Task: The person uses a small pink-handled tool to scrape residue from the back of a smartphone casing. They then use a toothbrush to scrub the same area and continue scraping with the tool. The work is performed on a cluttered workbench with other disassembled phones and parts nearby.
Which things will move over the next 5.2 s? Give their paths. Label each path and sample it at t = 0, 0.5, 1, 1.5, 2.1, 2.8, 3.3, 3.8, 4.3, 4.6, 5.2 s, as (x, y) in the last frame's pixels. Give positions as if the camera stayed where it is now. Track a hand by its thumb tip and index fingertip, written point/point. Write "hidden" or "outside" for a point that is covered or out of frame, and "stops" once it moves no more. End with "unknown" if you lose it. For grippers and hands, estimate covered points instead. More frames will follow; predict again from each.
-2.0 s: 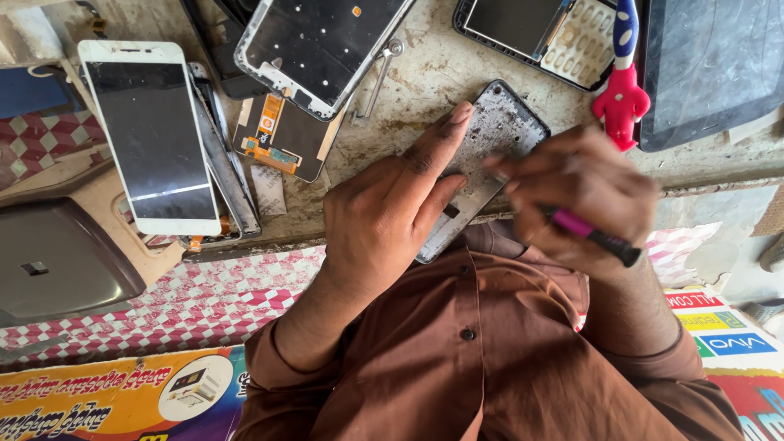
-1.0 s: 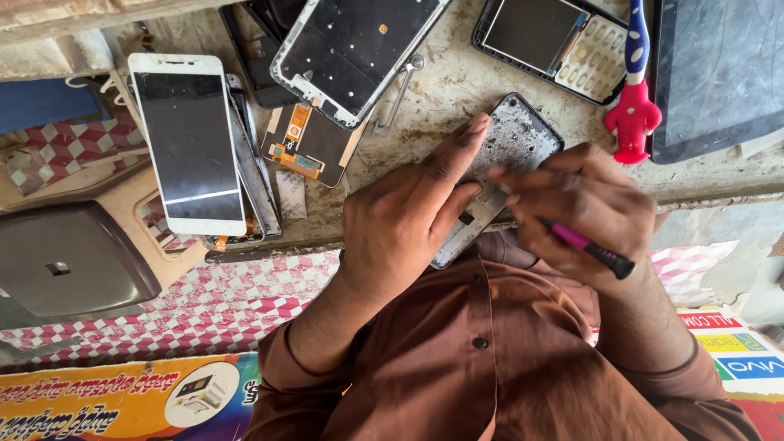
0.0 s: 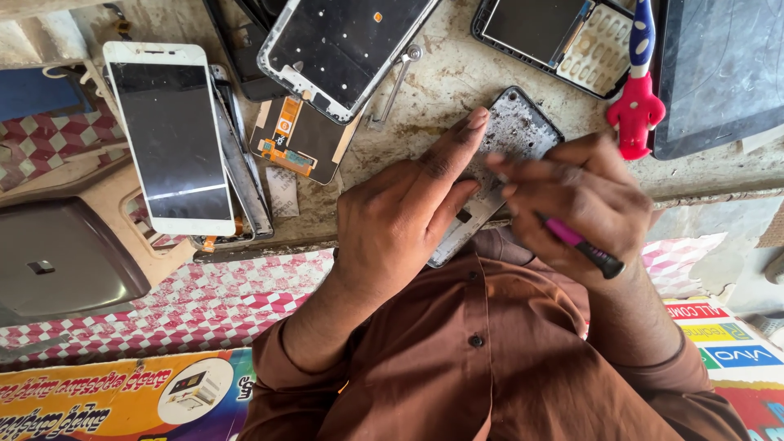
gray smartphone casing: (485, 174) (485, 174) (485, 174) (485, 177) (494, 176) (442, 206) (447, 282) (471, 306) (454, 298) (470, 300) (693, 295)
pink-handled screwdriver: (556, 227) (559, 227) (572, 221) (566, 216) (592, 206) (554, 212) (514, 211) (502, 188) (490, 163) stops
toothbrush with red figure-shaped handle: (639, 64) (639, 64) (639, 64) (639, 64) (639, 64) (639, 64) (639, 64) (639, 64) (639, 64) (619, 80) outside
left hand: (479, 189)/(477, 118) (478, 185)/(475, 123) (476, 187)/(472, 127) (478, 193)/(473, 124) (491, 193)/(471, 148) (422, 211)/(413, 177) (420, 295)/(411, 255) (437, 313)/(453, 266) (424, 310)/(445, 259) (439, 316)/(460, 259) (706, 289)/(720, 263)
right hand: (509, 190)/(516, 194) (512, 188)/(515, 194) (528, 186)/(535, 183) (525, 184)/(538, 184) (557, 191)/(574, 169) (543, 205)/(567, 195) (493, 247)/(518, 227) (484, 242)/(494, 203) (607, 212)/(632, 202) (624, 170)/(640, 141) outside

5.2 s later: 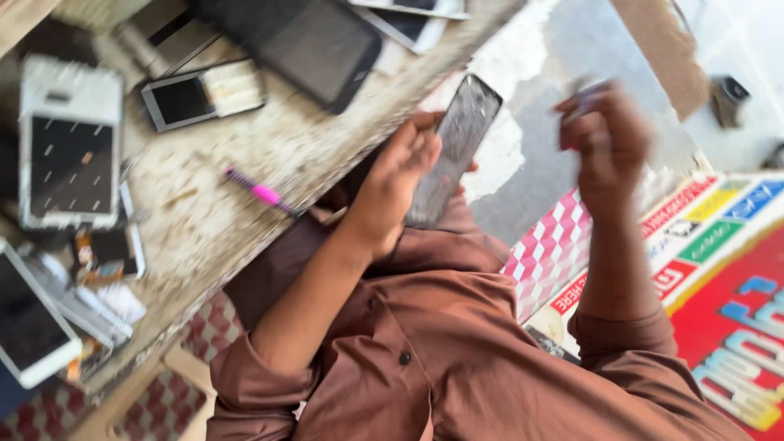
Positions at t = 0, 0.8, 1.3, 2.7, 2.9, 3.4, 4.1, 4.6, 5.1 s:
gray smartphone casing: (451, 153) (465, 126) (466, 122) (474, 131) (475, 123) (475, 111) stops
toothbrush with red figure-shaped handle: (586, 100) (496, 136) (504, 118) (500, 101) (497, 90) (517, 101) (510, 95) (514, 92) (518, 89)
left hand: (436, 142)/(451, 120) (451, 101)/(465, 111) (454, 95)/(467, 100) (470, 86)/(480, 88) (461, 90)/(473, 92) (459, 83)/(477, 93) (459, 83)/(475, 88) (462, 85)/(480, 92) (467, 87)/(477, 88)
right hand: (577, 113)/(568, 125) (490, 124)/(501, 132) (498, 111)/(503, 125) (489, 92)/(491, 102) (489, 93)/(493, 100) (514, 99)/(516, 111) (503, 109)/(509, 82) (507, 106)/(507, 75) (512, 106)/(516, 77)

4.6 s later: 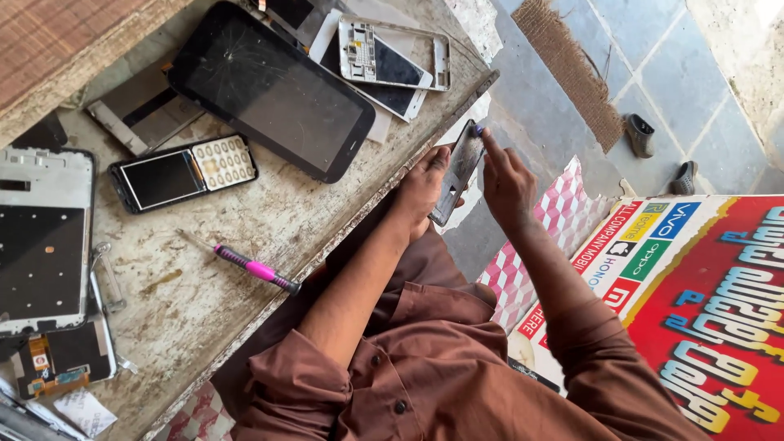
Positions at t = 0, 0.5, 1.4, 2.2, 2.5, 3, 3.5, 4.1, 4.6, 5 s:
gray smartphone casing: (458, 172) (457, 167) (457, 167) (459, 163) (468, 157) (463, 147) (477, 164) (470, 165) stops
toothbrush with red figure-shaped handle: (489, 147) (491, 143) (487, 159) (478, 151) (481, 147) (481, 156) (482, 189) (485, 167) (466, 187) (501, 158)
left hand: (444, 148)/(460, 152) (448, 151)/(457, 150) (450, 152)/(461, 147) (454, 150)/(468, 144) (471, 157)/(476, 145) (464, 155)/(470, 143) (473, 158)/(481, 147) (463, 151)/(474, 138) stops
right hand: (487, 164)/(484, 139) (491, 163)/(491, 138) (488, 177)/(489, 153) (479, 161)/(484, 133) (478, 160)/(488, 130) (478, 167)/(489, 140) (477, 173)/(475, 150) (481, 179)/(484, 155) (468, 198)/(466, 176) (493, 165)/(502, 139)

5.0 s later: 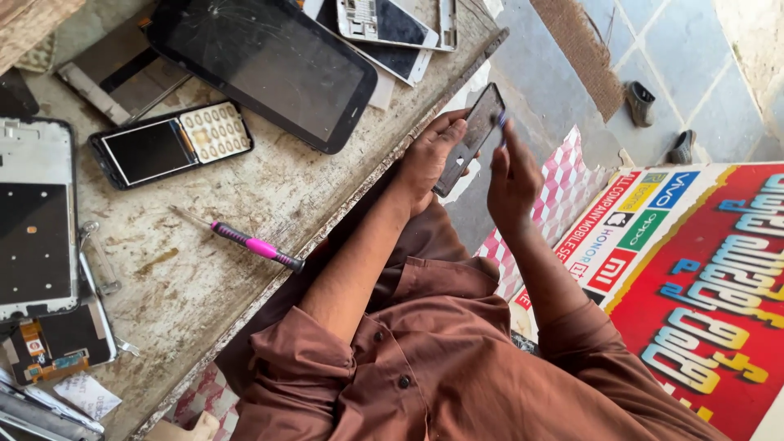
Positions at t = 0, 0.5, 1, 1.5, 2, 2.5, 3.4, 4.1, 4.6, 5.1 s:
toothbrush with red figure-shaped handle: (505, 138) (501, 127) (478, 148) (472, 159) (490, 118) (517, 129) (492, 152) (484, 141) (499, 126) (492, 127)
right hand: (495, 145)/(508, 118) (499, 141)/(508, 113) (479, 154)/(480, 132) (479, 168)/(473, 151) (487, 137)/(497, 104) (511, 137)/(529, 110) (488, 159)/(489, 138) (480, 152)/(486, 125) (492, 146)/(505, 120) (489, 139)/(498, 111)

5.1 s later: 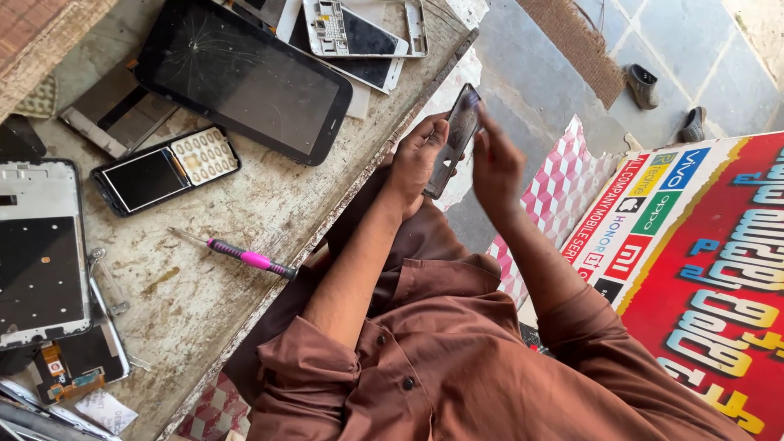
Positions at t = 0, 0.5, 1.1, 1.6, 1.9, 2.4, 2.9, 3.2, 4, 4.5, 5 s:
gray smartphone casing: (452, 141) (450, 132) (451, 132) (453, 134) (455, 129) (459, 124) (454, 133) (453, 137) (452, 141) (481, 167) (178, 388)
toothbrush with red figure-shaped handle: (479, 123) (474, 136) (480, 133) (466, 129) (478, 118) (477, 114) (483, 120) (487, 123) (479, 145) (464, 158) (443, 177)
left hand: (444, 125)/(459, 118) (434, 118)/(452, 112) (435, 120)/(455, 120) (442, 120)/(457, 111) (452, 124)/(460, 113) (456, 130)/(460, 116) (444, 122)/(458, 116) (443, 121)/(463, 118) (440, 127)/(454, 122) (478, 172)/(482, 138) (167, 428)/(160, 358)
right hand: (478, 134)/(482, 106) (474, 155)/(476, 128) (478, 152)/(483, 124) (468, 143)/(472, 115) (473, 132)/(479, 103) (472, 130)/(479, 101) (476, 137)/(483, 109) (484, 140)/(490, 111) (486, 153)/(483, 134) (513, 136)/(513, 115) (426, 198)/(418, 183)

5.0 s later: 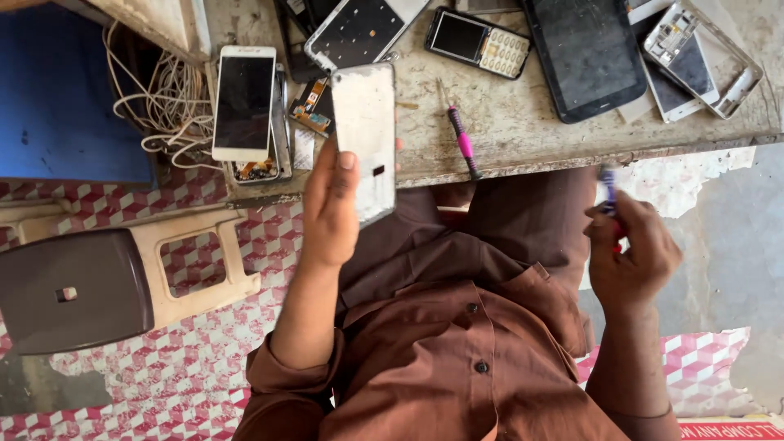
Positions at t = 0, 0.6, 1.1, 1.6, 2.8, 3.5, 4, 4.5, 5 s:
gray smartphone casing: (365, 142) (386, 82) (392, 70) (392, 77) (431, 55) (434, 56) (433, 58) (430, 69) (419, 79)
pink-handled screwdriver: (459, 130) (459, 130) (459, 130) (506, 89) (491, 112) (481, 113) (489, 114) (480, 120) (478, 119)
toothbrush with red figure-shaped handle: (612, 214) (544, 104) (535, 44) (540, 37) stops
left hand: (345, 154)/(370, 116) (368, 82)/(391, 64) (369, 74)/(387, 70) (368, 78)/(364, 46) (410, 85)/(402, 39) (410, 96)/(405, 43) (411, 97)/(405, 40) (406, 103)/(401, 46) (402, 107)/(394, 45)
right hand: (605, 208)/(616, 190) (533, 107)/(533, 76) (505, 57)/(503, 17) (509, 87)/(493, 56) (465, 75)/(462, 70) (441, 83)/(445, 67) (449, 82)/(452, 75) (448, 95)/(447, 77) (446, 104)/(443, 90)

